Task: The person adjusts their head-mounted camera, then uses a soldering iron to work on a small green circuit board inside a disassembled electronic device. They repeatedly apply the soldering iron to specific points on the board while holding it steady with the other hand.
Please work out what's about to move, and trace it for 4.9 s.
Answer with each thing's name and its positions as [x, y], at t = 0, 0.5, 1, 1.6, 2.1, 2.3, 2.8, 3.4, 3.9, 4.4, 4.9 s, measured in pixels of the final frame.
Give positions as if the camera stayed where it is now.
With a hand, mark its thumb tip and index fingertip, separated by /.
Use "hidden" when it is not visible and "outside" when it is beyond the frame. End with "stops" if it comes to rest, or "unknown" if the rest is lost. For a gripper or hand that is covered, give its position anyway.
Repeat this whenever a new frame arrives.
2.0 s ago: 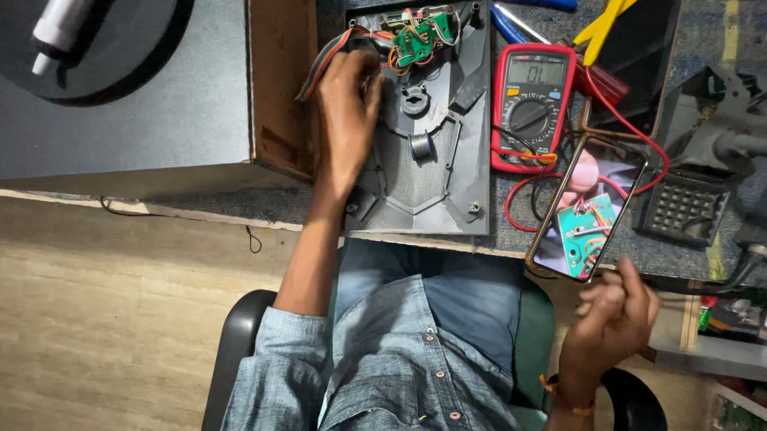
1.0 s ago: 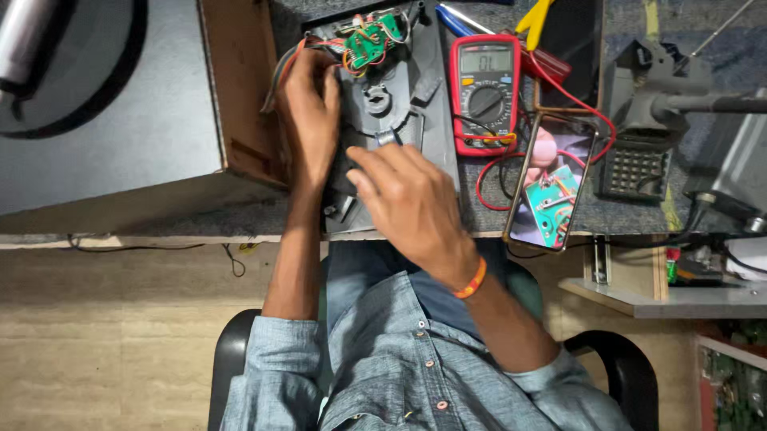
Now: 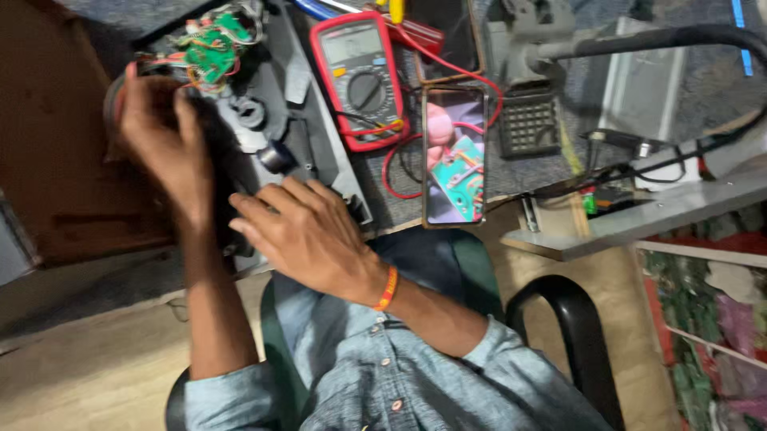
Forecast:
small green circuit board: [212, 57] [212, 57] [212, 57] [212, 57] [212, 57] [212, 57] [199, 76] [202, 62] [205, 51] [206, 75] [202, 70]
rainbow ribbon cable: [116, 96] [142, 106] [131, 91] [128, 94] [134, 101] [128, 105] [122, 104] [121, 104] [111, 110] [97, 109] [102, 109]
left hand: [182, 100]/[152, 67] [201, 101]/[194, 95] [193, 98]/[194, 89] [193, 84]/[194, 88] [196, 92]/[197, 92] [190, 97]/[192, 94] [182, 94]/[182, 86] [172, 88]/[180, 84] [167, 92]/[176, 92] [173, 92]/[165, 72] [177, 80]/[179, 76]
right hand: [239, 231]/[238, 198] [241, 232]/[240, 204] [241, 230]/[243, 199] [244, 237]/[244, 202] [248, 231]/[243, 198] [252, 192]/[243, 173] [168, 71]/[156, 53] [173, 98]/[165, 75] [170, 70]/[168, 54] [177, 71]/[179, 51] [161, 56]/[161, 48]

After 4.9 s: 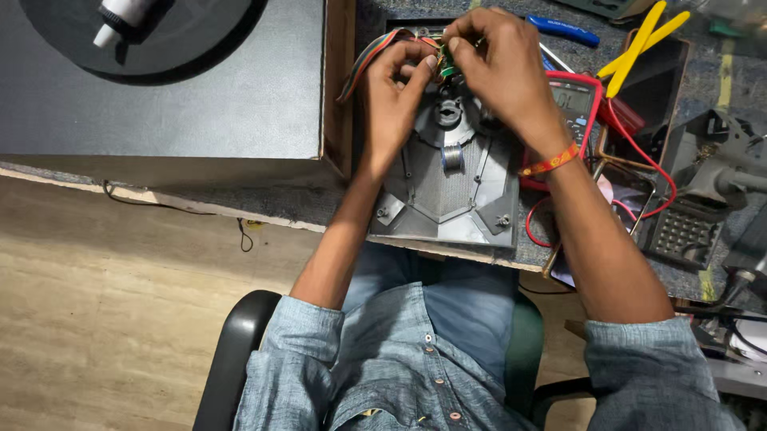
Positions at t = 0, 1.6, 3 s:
small green circuit board: [448, 62] [467, 65] [467, 65]
left hand: [433, 60]/[435, 58] [434, 65]/[434, 70] [441, 95]/[435, 83]

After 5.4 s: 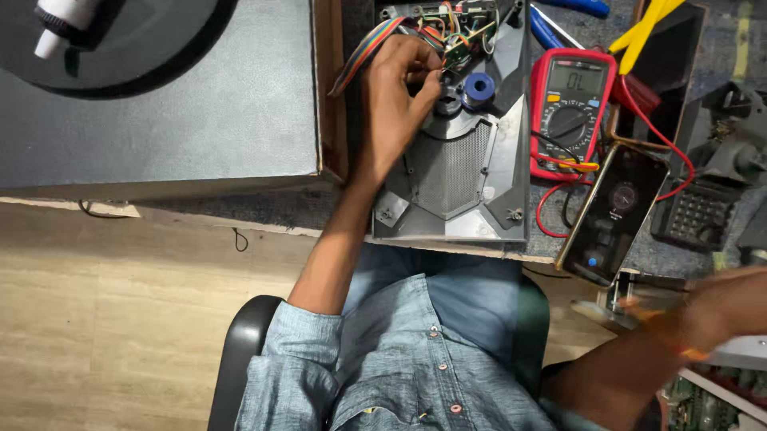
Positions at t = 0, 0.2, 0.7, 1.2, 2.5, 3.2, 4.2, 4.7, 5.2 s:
grey soldering iron: hidden [624, 202] [532, 164] [527, 167] [532, 156] [527, 152] [520, 167] stops
right hand: [746, 200]/[758, 199] [608, 194]/[626, 181] [512, 158]/[527, 132] [507, 157]/[519, 128] [516, 151]/[529, 121] [508, 153]/[517, 131] [501, 163]/[513, 140] stops

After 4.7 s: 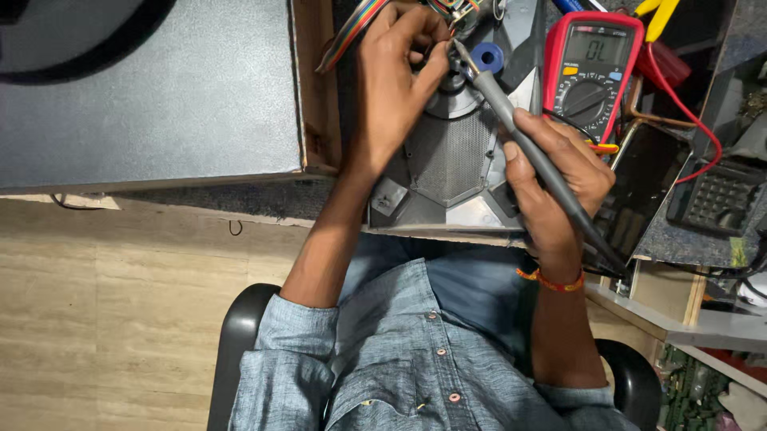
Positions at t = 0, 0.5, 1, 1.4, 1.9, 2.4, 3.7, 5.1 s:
small green circuit board: [465, 13] [465, 13] [465, 13] [462, 24] [475, 28] [460, 10] [470, 1] [466, 7]
grey soldering iron: [531, 148] [532, 146] [535, 142] [603, 145] [551, 64] [496, 36] [506, 27] [509, 32]
rainbow ribbon cable: [356, 23] [357, 21] [358, 21] [354, 19] [348, 21] [338, 17] [350, 5] [339, 14]
left hand: [446, 45]/[440, 35] [447, 45]/[441, 37] [445, 46]/[439, 39] [434, 26]/[432, 23] [428, 12]/[427, 16] outside [422, 13]/[423, 6] [416, 10]/outside
right hand: [511, 145]/[524, 118] [513, 143]/[528, 114] [519, 145]/[532, 117] [581, 139]/[599, 105] [505, 42]/[533, 6] [469, 41]/outside [477, 22]/[493, 4] [476, 27]/[487, 3]

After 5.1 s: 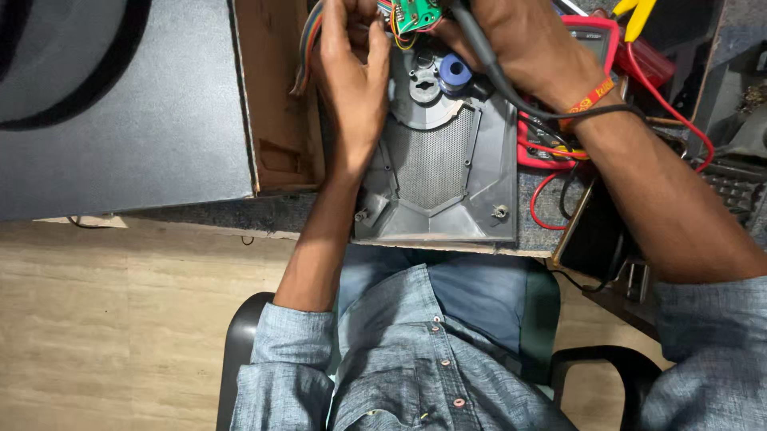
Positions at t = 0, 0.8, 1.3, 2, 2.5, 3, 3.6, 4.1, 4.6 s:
rainbow ribbon cable: [310, 31] [314, 32] [318, 28] [319, 29] [319, 29] [318, 27] [324, 23] stops
left hand: [381, 21]/[369, 5] [380, 31]/outside [385, 17]/[385, 8] [392, 25]/[390, 18] [390, 23]/[390, 20] [371, 20]/[378, 11] [390, 26]/[394, 20] [382, 9]/[383, 2] [395, 21]/[393, 7]
right hand: [440, 31]/[448, 9] [434, 35]/[447, 8] [438, 31]/[443, 1] [445, 26]/[442, 7] [444, 27]/[442, 8] [451, 25]/outside [454, 21]/outside [453, 23]/outside [452, 20]/outside

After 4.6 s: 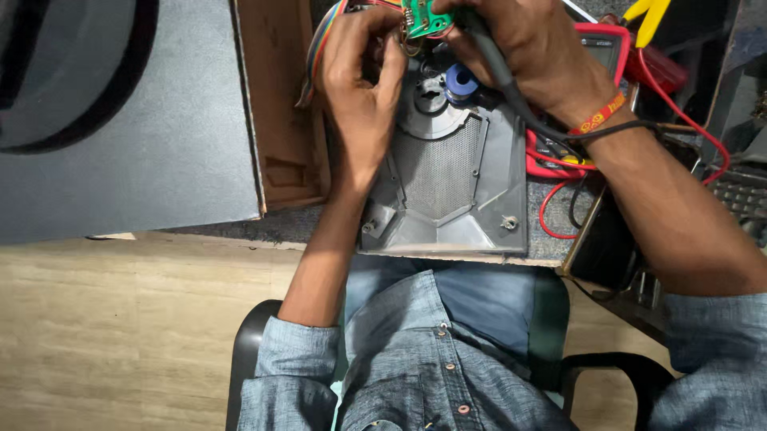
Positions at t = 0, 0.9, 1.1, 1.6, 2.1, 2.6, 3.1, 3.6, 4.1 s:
small green circuit board: [425, 18] [425, 22] [426, 23] [425, 24] [422, 32] [425, 32] [427, 34] [425, 36] [421, 39]
grey soldering iron: [487, 48] [485, 54] [485, 55] [481, 57] [479, 64] stops
rainbow ribbon cable: [321, 36] [322, 38] [324, 39] [324, 40] [310, 61] [315, 61] [316, 65] [311, 72] [307, 75]
left hand: [395, 35]/[393, 20] [388, 35]/[387, 24] [393, 34]/[392, 27] [396, 45]/[391, 19] [392, 29]/[382, 21] [397, 27]/[385, 18] [404, 29]/[388, 21] [399, 27]/[390, 40] [397, 32]/[386, 45]
right hand: [455, 31]/[453, 9] [452, 39]/[445, 15] [454, 37]/[443, 15] [452, 40]/[442, 20] [449, 42]/[443, 23] [455, 44]/[458, 32] [452, 47]/[451, 36] [451, 52]/[453, 42] [454, 59]/[454, 48]

